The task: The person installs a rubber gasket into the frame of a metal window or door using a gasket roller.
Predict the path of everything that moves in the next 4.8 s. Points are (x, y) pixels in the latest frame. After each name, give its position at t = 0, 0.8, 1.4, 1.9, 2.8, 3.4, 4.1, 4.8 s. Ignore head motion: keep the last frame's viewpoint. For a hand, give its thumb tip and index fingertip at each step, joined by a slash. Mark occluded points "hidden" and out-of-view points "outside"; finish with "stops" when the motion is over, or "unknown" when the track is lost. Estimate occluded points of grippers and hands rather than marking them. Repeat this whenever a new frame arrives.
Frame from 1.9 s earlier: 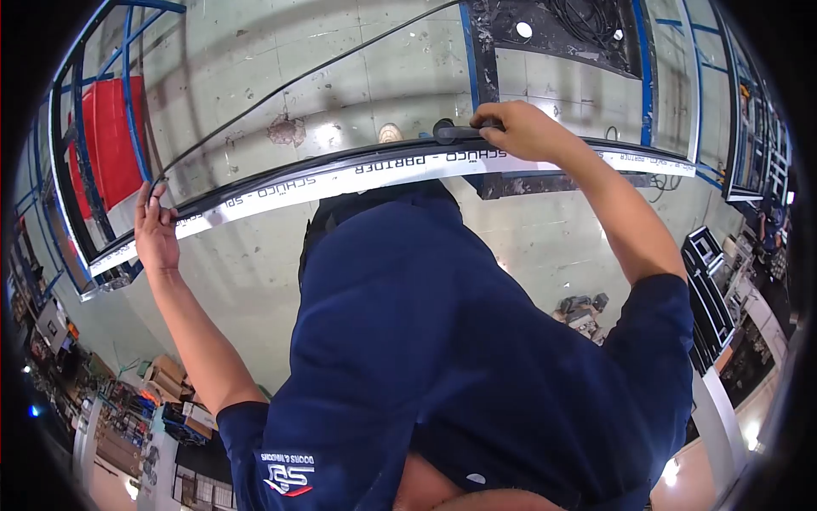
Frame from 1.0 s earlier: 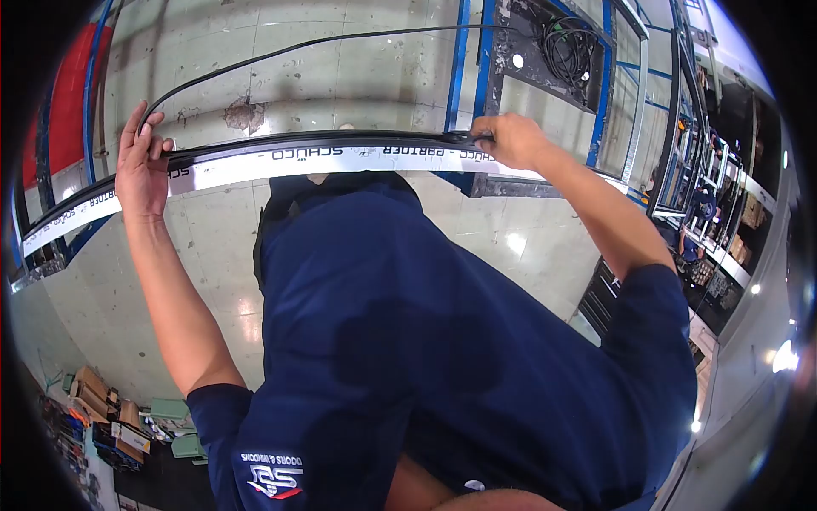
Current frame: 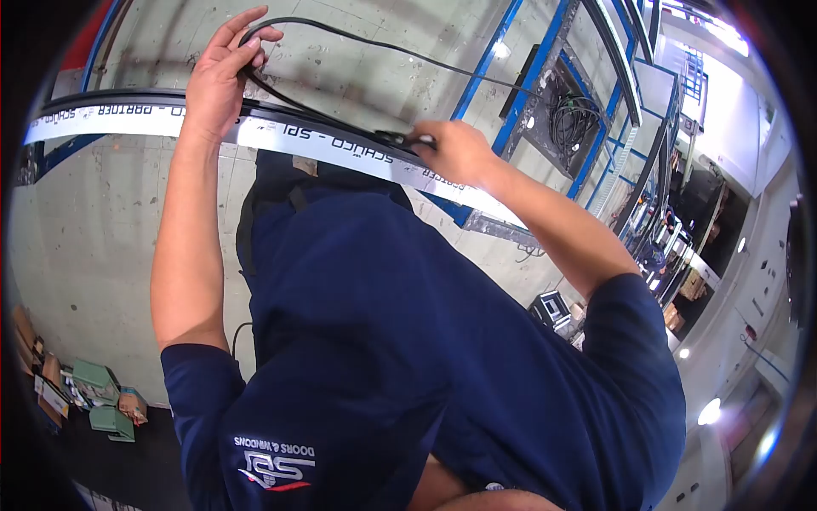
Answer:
black gasket roller: (402, 139) (301, 105) (306, 102) (286, 101) (180, 86) (121, 87) (127, 80) (64, 93)
long black rubber gasket strip: (345, 33) (208, 35) (184, 44) (153, 10) (159, 39) hidden hidden hidden
right hand: (419, 146)/(411, 140) (328, 103)/(324, 99) (326, 106)/(322, 103) (304, 108)/(300, 105) (188, 86)/(194, 80) (131, 85)/(136, 81) (134, 74)/(141, 73) (68, 91)/(73, 89)

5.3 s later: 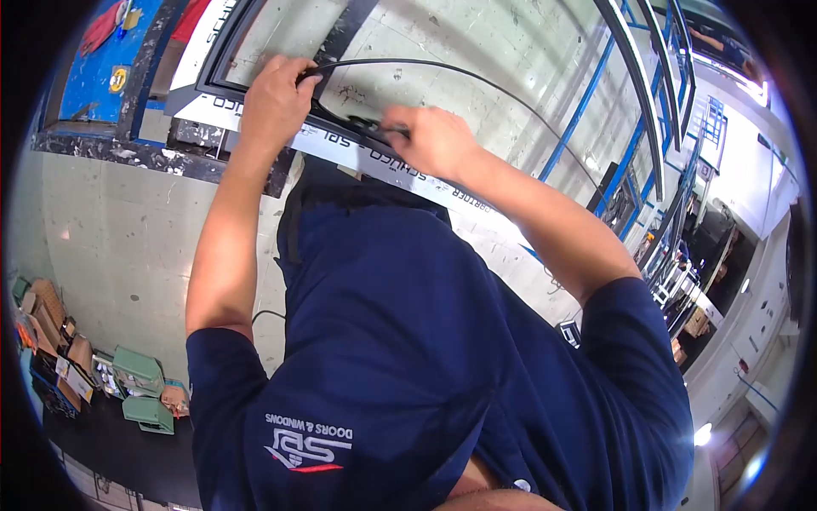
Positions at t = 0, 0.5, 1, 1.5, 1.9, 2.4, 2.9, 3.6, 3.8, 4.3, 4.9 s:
black gasket roller: (374, 128) (350, 122) (352, 129) (352, 122) (321, 109) (334, 106) (318, 108) (366, 92) (447, 126) (466, 143) (474, 145)
long black rubber gasket strip: (396, 60) (345, 90) (531, 62) (262, 24) (276, 28) (290, 35) (286, 59) (482, 110) (462, 106) (420, 108) (411, 100)
left hand: (316, 75)/(314, 66) (301, 88)/(291, 83) (431, 18)/(443, 20) (163, 35)/(164, 29) (204, 28)/(205, 23) (212, 42)/(213, 52) (223, 59)/(223, 52) (277, 89)/(283, 53) (314, 116)/(330, 94) (318, 110)/(318, 105) (317, 112)/(316, 101)
right hand: (397, 135)/(390, 128) (377, 134)/(369, 124) (383, 142)/(369, 128) (377, 130)/(371, 122) (341, 113)/(338, 106) (359, 111)/(353, 103) (347, 123)/(334, 113) (379, 134)/(377, 103) (446, 148)/(454, 124) (461, 161)/(469, 146) (471, 162)/(475, 148)

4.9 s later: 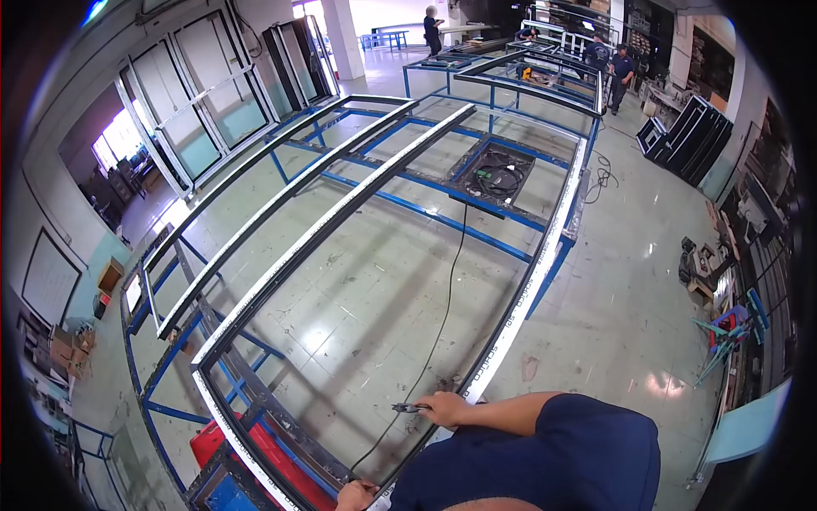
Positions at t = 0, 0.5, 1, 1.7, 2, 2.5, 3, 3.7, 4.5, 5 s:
black gasket roller: (410, 408) (410, 407) (411, 409) (413, 405) (413, 405) (381, 469) (355, 505) (353, 486) (357, 465) (333, 445)
long black rubber gasket strip: (387, 431) (388, 432) (390, 438) (390, 420) (381, 436) (356, 478) (384, 437) (345, 498) (358, 485) (347, 478)
left hand: (377, 489)/(373, 485) (367, 493)/(369, 488) (365, 496)/(366, 489) (351, 455)/(349, 455) (359, 466)/(357, 463) outside outside outside outside/(337, 510) (339, 506)/(333, 504)
right hand: (421, 412)/(414, 404) (422, 412)/(415, 404) (423, 412)/(416, 403) (423, 409)/(417, 397) (423, 408)/(418, 397) (395, 464)/(388, 459) (372, 499)/(362, 495) (370, 494)/(369, 486) (370, 471)/(363, 466) (345, 461)/(343, 458)

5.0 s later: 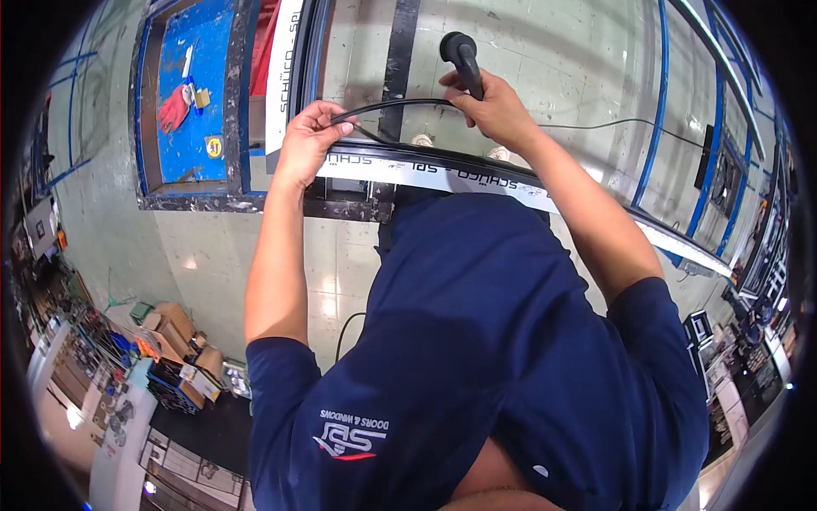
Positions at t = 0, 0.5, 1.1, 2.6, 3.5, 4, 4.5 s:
black gasket roller: (465, 64) (452, 135) (467, 140) (498, 159) (453, 138) (428, 143) (388, 141)
long black rubber gasket strip: (402, 102) (426, 102) (426, 102) (398, 78) (348, 90) (348, 92) (339, 100)
left hand: (348, 125)/(345, 115) (339, 128)/(349, 113) (294, 101)/(248, 98) (313, 102)/(312, 103) (301, 103)/(294, 97) (300, 110)/(298, 98) (299, 119)/(299, 103)
right hand: (450, 93)/(447, 86) (479, 153)/(470, 146) (480, 160)/(481, 152) (522, 176)/(527, 169) (475, 142)/(478, 139) (450, 142)/(445, 137) (412, 140)/(408, 137)

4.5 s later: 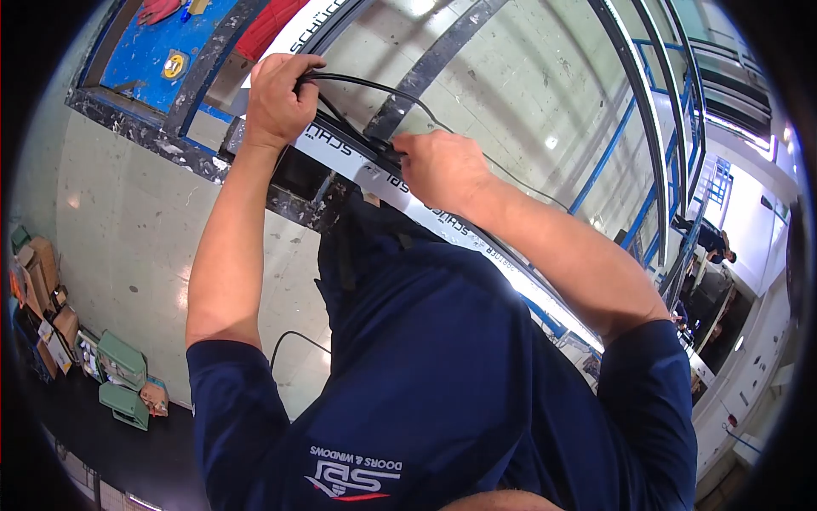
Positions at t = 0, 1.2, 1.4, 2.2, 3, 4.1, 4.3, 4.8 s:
black gasket roller: (388, 151) (464, 192) (468, 193) (429, 166) (393, 123) (371, 129) (373, 127) (383, 126)
long black rubber gasket strip: (377, 84) (524, 108) (531, 119) (414, 90) (370, 94) (369, 95) (372, 96) (378, 85)
left hand: (308, 78)/(322, 61) (499, 104)/(480, 100) (507, 112)/(485, 104) (318, 69)/(310, 62) (296, 91)/(293, 81) (297, 94)/(297, 83) (296, 93)/(296, 81) (303, 84)/(298, 78)
right hand: (418, 162)/(408, 156) (465, 215)/(475, 207) (469, 214)/(478, 204) (448, 182)/(443, 166) (382, 147)/(393, 148) (389, 152)/(387, 137) (385, 152)/(389, 136) (391, 152)/(393, 143)

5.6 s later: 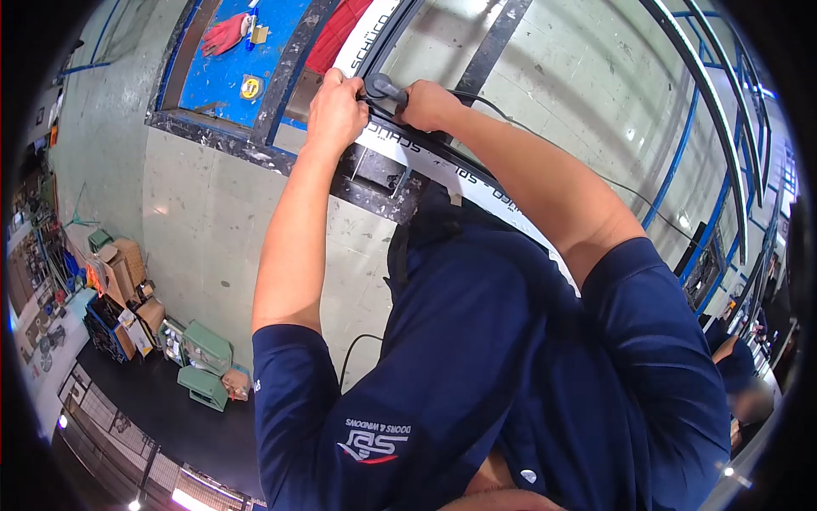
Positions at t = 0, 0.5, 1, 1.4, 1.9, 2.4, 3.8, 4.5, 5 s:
black gasket roller: (387, 91) (384, 91) (390, 89) (400, 93) (400, 97) (404, 100) (534, 222) stops
long black rubber gasket strip: (479, 98) (480, 98) (481, 100) (481, 101) (484, 102) (488, 104) (508, 124) stops
left hand: (361, 101)/(359, 90) (358, 101)/(357, 89) (385, 119)/(387, 115) (391, 135)/(387, 121) (387, 132)/(388, 115) (384, 132)/(385, 115) (441, 143)/(421, 129) (452, 145)/(414, 127) (460, 151)/(415, 129)
right hand: (399, 120)/(409, 112) (403, 120)/(411, 120) (395, 121)/(414, 125) (398, 125)/(425, 132) (410, 125)/(421, 129) (426, 121)/(429, 131) (546, 217)/(545, 208) stops

